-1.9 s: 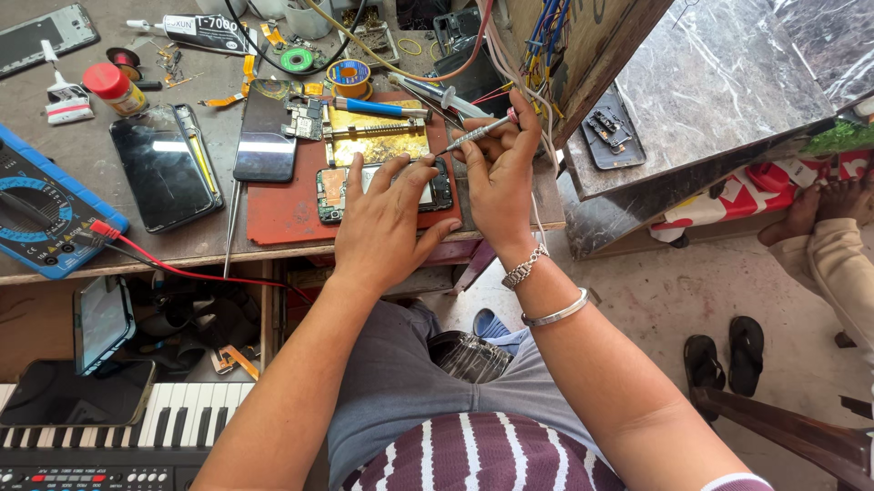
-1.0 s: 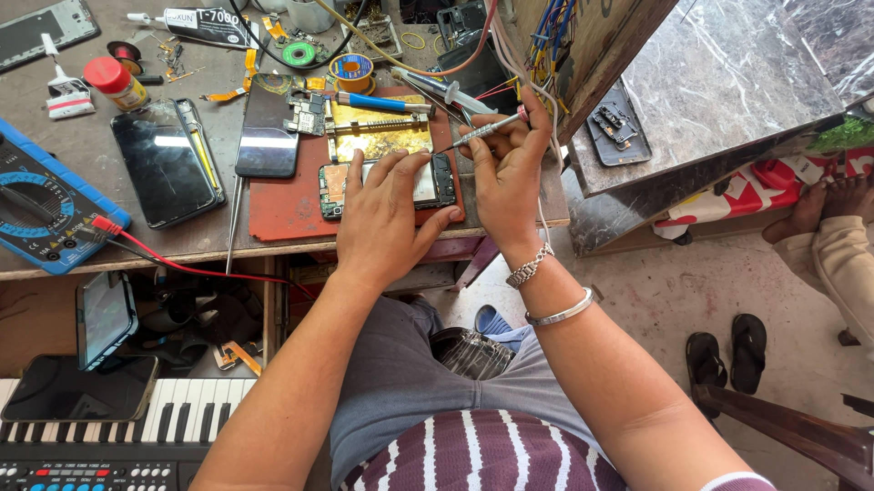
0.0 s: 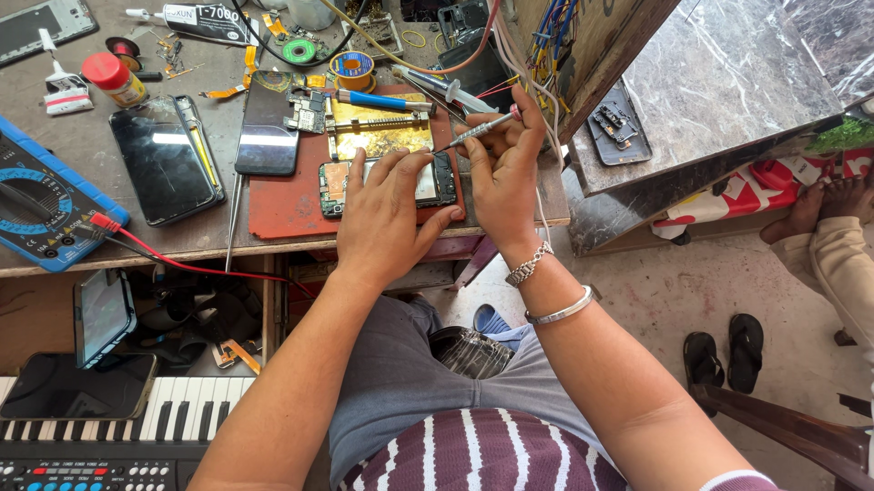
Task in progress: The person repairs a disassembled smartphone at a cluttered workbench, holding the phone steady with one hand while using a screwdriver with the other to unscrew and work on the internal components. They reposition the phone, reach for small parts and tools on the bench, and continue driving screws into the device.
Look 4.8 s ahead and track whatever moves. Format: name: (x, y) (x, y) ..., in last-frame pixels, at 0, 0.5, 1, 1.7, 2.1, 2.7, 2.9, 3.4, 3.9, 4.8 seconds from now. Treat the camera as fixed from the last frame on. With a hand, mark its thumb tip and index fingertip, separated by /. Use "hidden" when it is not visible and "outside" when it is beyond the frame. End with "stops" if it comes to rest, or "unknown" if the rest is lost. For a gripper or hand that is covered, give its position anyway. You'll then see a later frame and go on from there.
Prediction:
silver precision screwdriver with pink cap: (478, 131) (477, 129) (479, 130) (487, 138) (489, 139) (488, 140) (492, 140) (488, 142) (485, 139) (449, 131)
left hand: (458, 212)/(426, 152) (459, 212)/(427, 154) (458, 211)/(426, 146) (443, 210)/(430, 160) (444, 212)/(429, 160) (447, 218)/(434, 164) (448, 214)/(432, 160) (445, 213)/(430, 160) (445, 212)/(431, 161) (448, 213)/(445, 209)
right hand: (472, 142)/(516, 90) (471, 141)/(512, 90) (471, 144)/(515, 92) (473, 150)/(524, 94) (474, 151)/(525, 97) (476, 153)/(523, 98) (479, 151)/(530, 98) (474, 153)/(523, 100) (473, 152)/(514, 96) (441, 117)/(444, 81)

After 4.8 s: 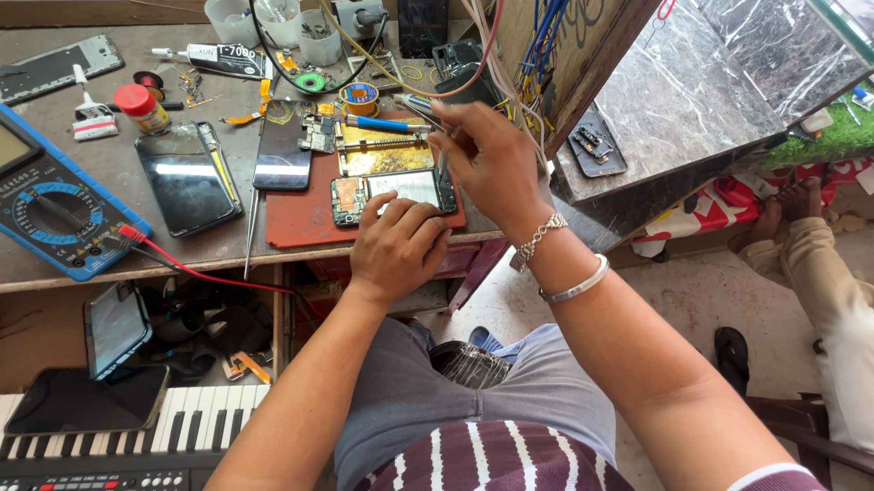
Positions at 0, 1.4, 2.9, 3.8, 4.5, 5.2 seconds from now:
silver precision screwdriver with pink cap: (444, 154) hidden (657, 137) (638, 141) (642, 137) (662, 136)
left hand: (445, 230)/(442, 226) (451, 220)/(449, 212) (426, 233)/(424, 231) (430, 238)/(428, 229) (434, 232)/(433, 227) (438, 234)/(435, 228)
right hand: (436, 142)/(439, 109) (420, 137)/(425, 81) (650, 137)/(706, 114) (634, 142)/(680, 117) (640, 136)/(685, 111) (657, 137)/(705, 114)

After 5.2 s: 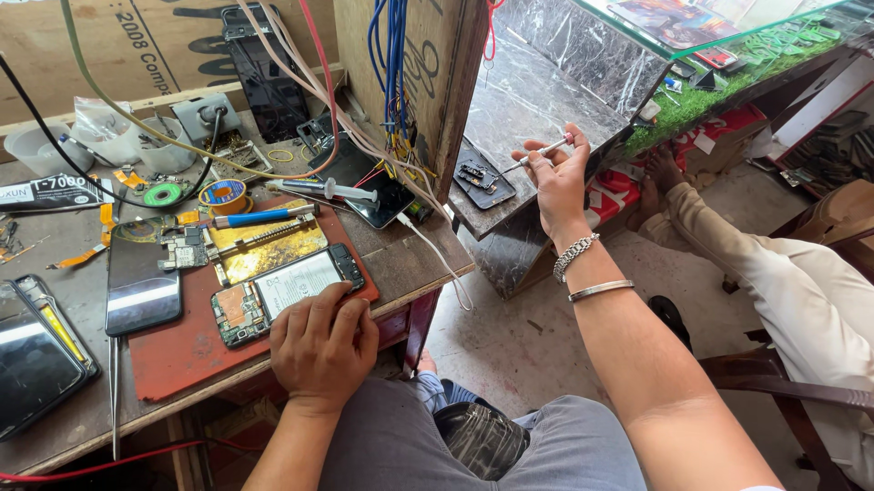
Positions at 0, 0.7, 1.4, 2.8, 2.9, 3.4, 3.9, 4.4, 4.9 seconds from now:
silver precision screwdriver with pink cap: (538, 153) (534, 161) (429, 198) (367, 222) (363, 224) (374, 205) (377, 205) (383, 197) (375, 205)
left hand: (361, 307)/(357, 302) (365, 306)/(362, 298) (378, 304)/(377, 295) stops
right hand: (534, 155)/(565, 126) (536, 162)/(573, 124) (424, 205)/(457, 150) (362, 241)/(383, 170) (357, 248)/(381, 166) (361, 217)/(365, 198) (365, 205)/(370, 197) (363, 210)/(358, 169) (361, 214)/(384, 153)

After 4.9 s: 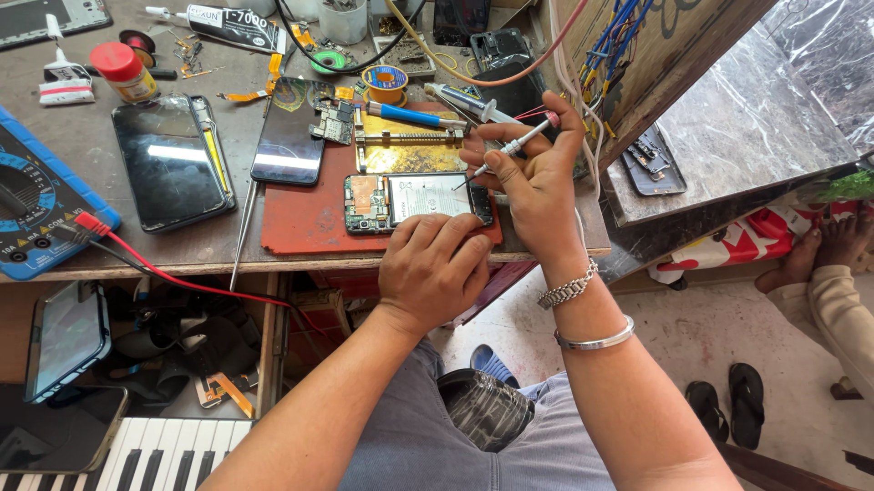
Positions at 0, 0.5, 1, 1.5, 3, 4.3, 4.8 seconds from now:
silver precision screwdriver with pink cap: (509, 149) (509, 148) (555, 146) (538, 152) (525, 154) (521, 152) (513, 145)
right hand: (492, 153)/(543, 96) (494, 149)/(542, 97) (540, 143)/(605, 95) (523, 151)/(574, 106) (512, 165)/(552, 109) (497, 144)/(545, 97) (500, 151)/(529, 108)

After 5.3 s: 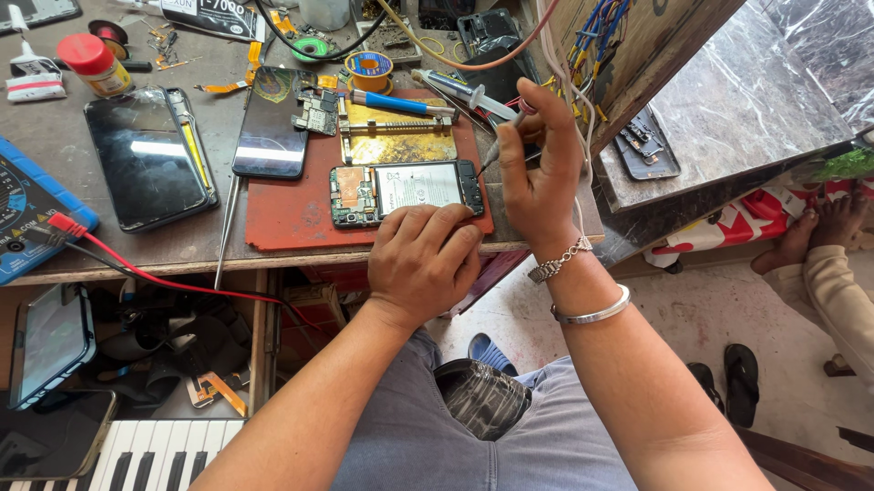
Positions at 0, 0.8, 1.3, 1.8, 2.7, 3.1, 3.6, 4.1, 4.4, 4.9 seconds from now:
silver precision screwdriver with pink cap: (504, 138) (505, 140) (503, 139) (504, 142) (500, 130) (516, 127) (497, 124) (486, 128) (487, 128) (526, 113)
right hand: (503, 126)/(526, 82) (501, 129)/(530, 90) (518, 128)/(527, 89) (509, 130)/(532, 94) (497, 132)/(521, 85) (503, 138)/(557, 79) (481, 138)/(532, 90) (476, 141)/(518, 89) (477, 139)/(522, 87) (514, 122)/(576, 66)

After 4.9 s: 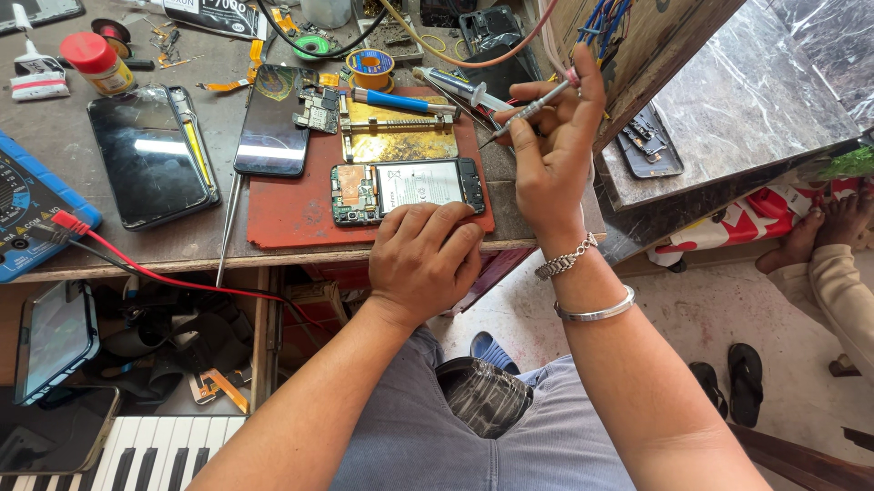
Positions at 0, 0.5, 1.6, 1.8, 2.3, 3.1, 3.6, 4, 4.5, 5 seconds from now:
silver precision screwdriver with pink cap: (529, 110) (517, 115) (504, 122) stops
right hand: (516, 120)/(579, 63) (506, 127)/(559, 65) (483, 128)/(528, 75) (488, 128)/(528, 73) (482, 130)/(534, 67) (491, 124)/(532, 71) (488, 131)/(537, 69) (490, 127)/(532, 73) (487, 128)/(539, 68) (492, 123)/(537, 64)

